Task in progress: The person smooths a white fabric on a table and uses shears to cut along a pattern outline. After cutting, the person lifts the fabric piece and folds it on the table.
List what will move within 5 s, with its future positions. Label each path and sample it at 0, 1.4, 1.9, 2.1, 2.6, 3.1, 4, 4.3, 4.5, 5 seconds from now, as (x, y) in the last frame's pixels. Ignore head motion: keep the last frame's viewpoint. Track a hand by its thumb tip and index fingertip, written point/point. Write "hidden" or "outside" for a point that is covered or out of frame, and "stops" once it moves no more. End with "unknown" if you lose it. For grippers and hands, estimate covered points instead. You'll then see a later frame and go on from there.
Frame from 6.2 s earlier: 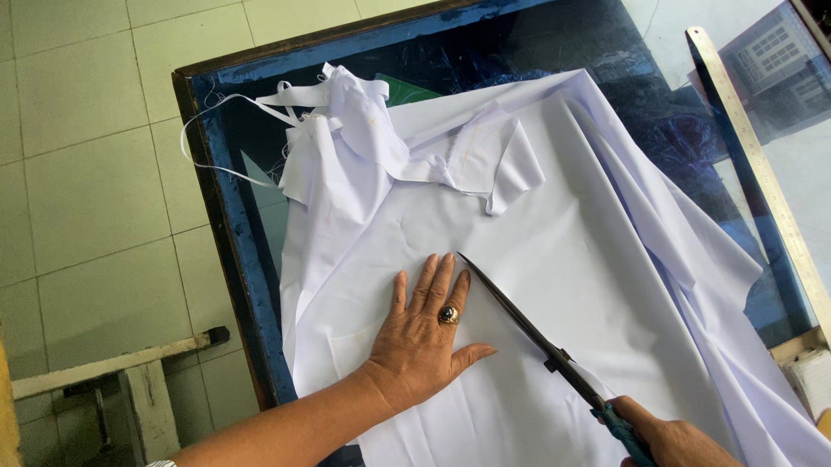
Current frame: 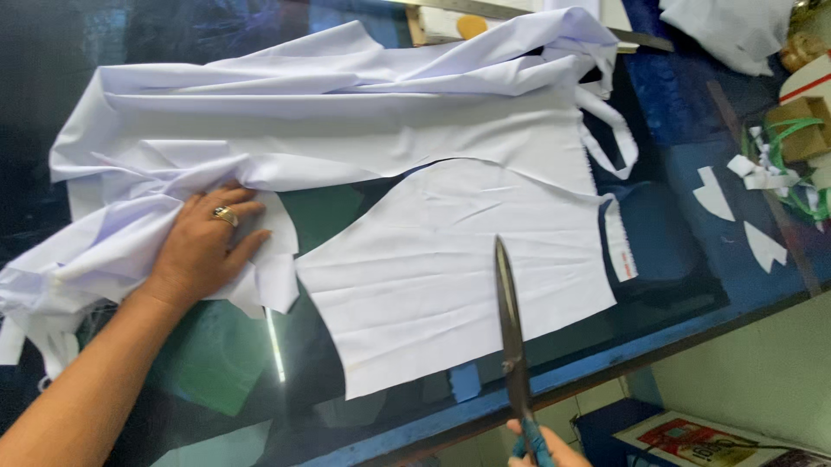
large white fabric: (325, 136) (410, 116) stops
white sleeve-shaped fabric piece: (454, 272) (492, 265) (539, 246) (541, 242) (562, 256) stops
yellow tailor's chalk: (471, 26) (471, 26) (471, 26) (471, 26) (471, 26) (471, 26) (537, 33) (584, 210) (574, 219) (738, 223)
left hand: (267, 240)/(262, 213) (359, 302)/(334, 283) (527, 298)/(533, 259) (554, 303)/(555, 270) (603, 267)/(595, 243) (594, 263)/(575, 241) (558, 268)/(538, 244) (564, 267)/(540, 234) (569, 270)/(535, 237) (552, 252)/(544, 237)

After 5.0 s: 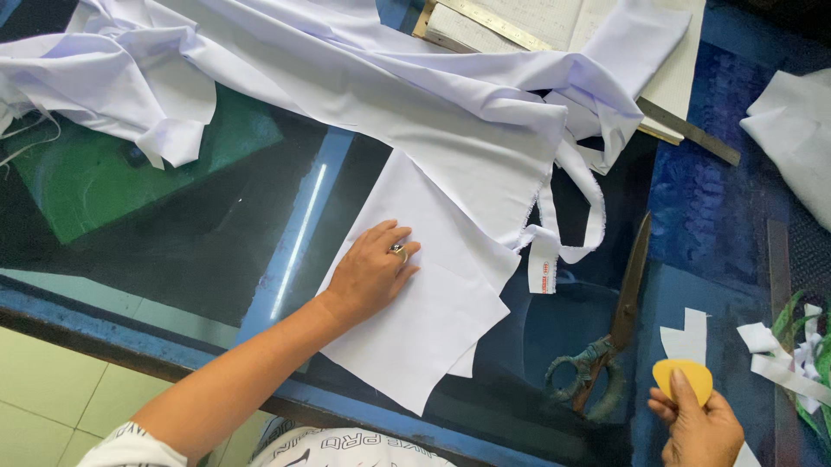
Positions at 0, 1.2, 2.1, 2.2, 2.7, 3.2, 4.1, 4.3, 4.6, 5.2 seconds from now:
large white fabric: (357, 84) (357, 84) (357, 84) (357, 84) (357, 84) (340, 83) (333, 190) (330, 189) (335, 199) (344, 201)
white sleeve-shaped fabric piece: (418, 288) (403, 304) (417, 293) (429, 298) (639, 256) (725, 241) stops
yellow tailor's chalk: (682, 381) (656, 403) stops
left hand: (415, 275)/(414, 254) (445, 283)/(440, 279) (386, 249)/(392, 236) (428, 284)/(437, 257) (392, 213)/(396, 203) (293, 116)/(296, 115) (225, 260)/(232, 262) (234, 269)/(241, 267) (200, 261)/(204, 250) (216, 257)/(222, 250)
right hand: (675, 372)/(682, 376) (442, 314)/(465, 285) (477, 302)/(478, 298) (477, 306)/(465, 293) (683, 255)/(696, 246) (517, 254)/(527, 236) unknown

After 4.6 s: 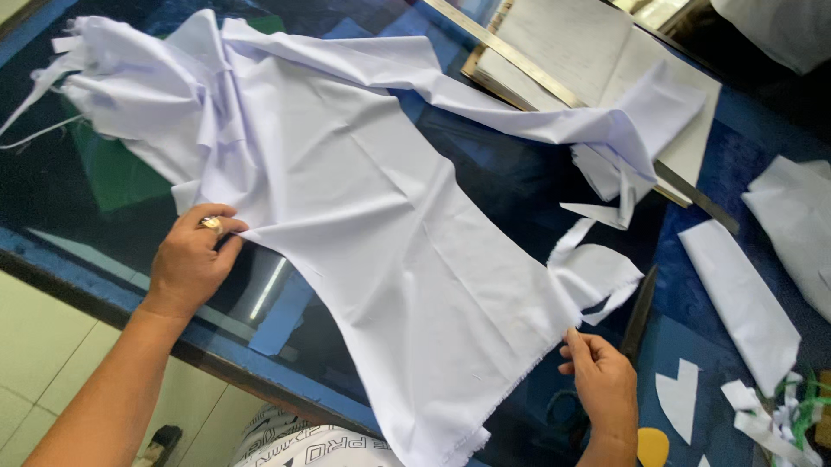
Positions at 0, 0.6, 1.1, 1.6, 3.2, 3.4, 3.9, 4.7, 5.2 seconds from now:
large white fabric: (377, 208) (380, 210) (390, 208) (378, 212) (259, 196) (286, 200) (293, 191) (285, 149) (357, 226)
left hand: (242, 245)/(247, 235) (259, 244)/(267, 238) (268, 240)/(277, 232) (267, 238)/(234, 210) (75, 88)/(63, 129) (286, 206)/(289, 186) (241, 156)/(266, 131) (158, 73)/(174, 26) (361, 254)/(386, 227)
right hand: (567, 339)/(560, 352) (560, 334)/(562, 332) (562, 339)/(569, 328) (559, 361)/(555, 340) (631, 368)/(631, 356) (607, 356)/(607, 360) (672, 320)/(671, 304) (797, 304)/(805, 287) (696, 284)/(699, 295)

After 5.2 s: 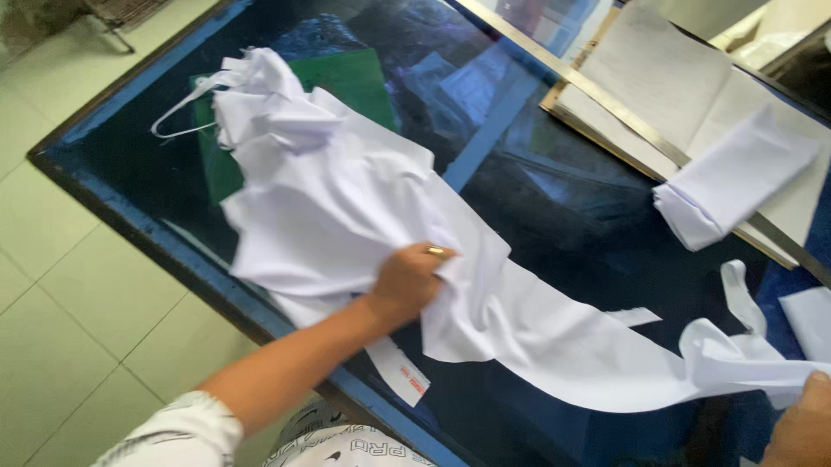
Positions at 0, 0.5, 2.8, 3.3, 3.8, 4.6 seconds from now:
large white fabric: (428, 253) (453, 281) (501, 310) (420, 135) (503, 152) (490, 192)
left hand: (435, 284)/(462, 261) (310, 200)/(296, 202) (230, 189)/(227, 200) (102, 95)/(106, 70) (366, 301)/(345, 277) (349, 283)/(346, 241)
right hand: (821, 378)/(824, 391) (534, 387)/(503, 417) (630, 410)/(687, 422) (610, 161)/(601, 139) (792, 187)/outside (494, 350)/(496, 344)

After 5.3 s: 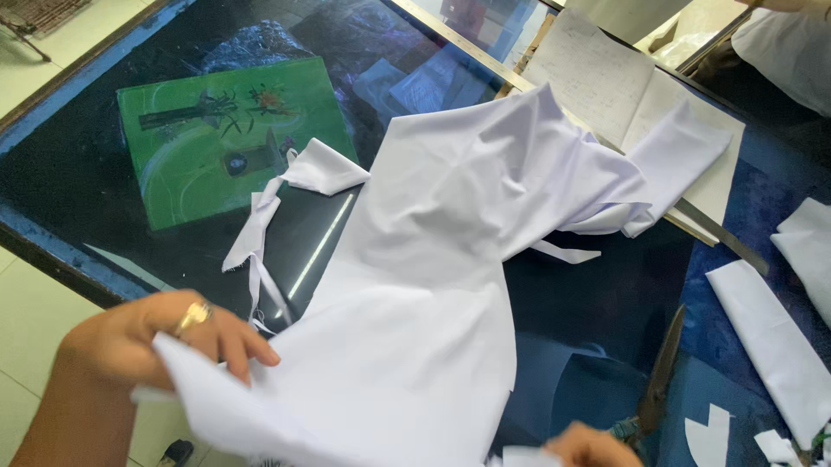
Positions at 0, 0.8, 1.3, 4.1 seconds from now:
large white fabric: (435, 266) (473, 220) (466, 269) (641, 86)
left hand: (207, 377)/(226, 376) (348, 278)/(338, 261) (341, 389)/(338, 387) unknown
right hand: (557, 426)/(552, 433) (488, 334)/(488, 326) (537, 397)/(533, 393) outside

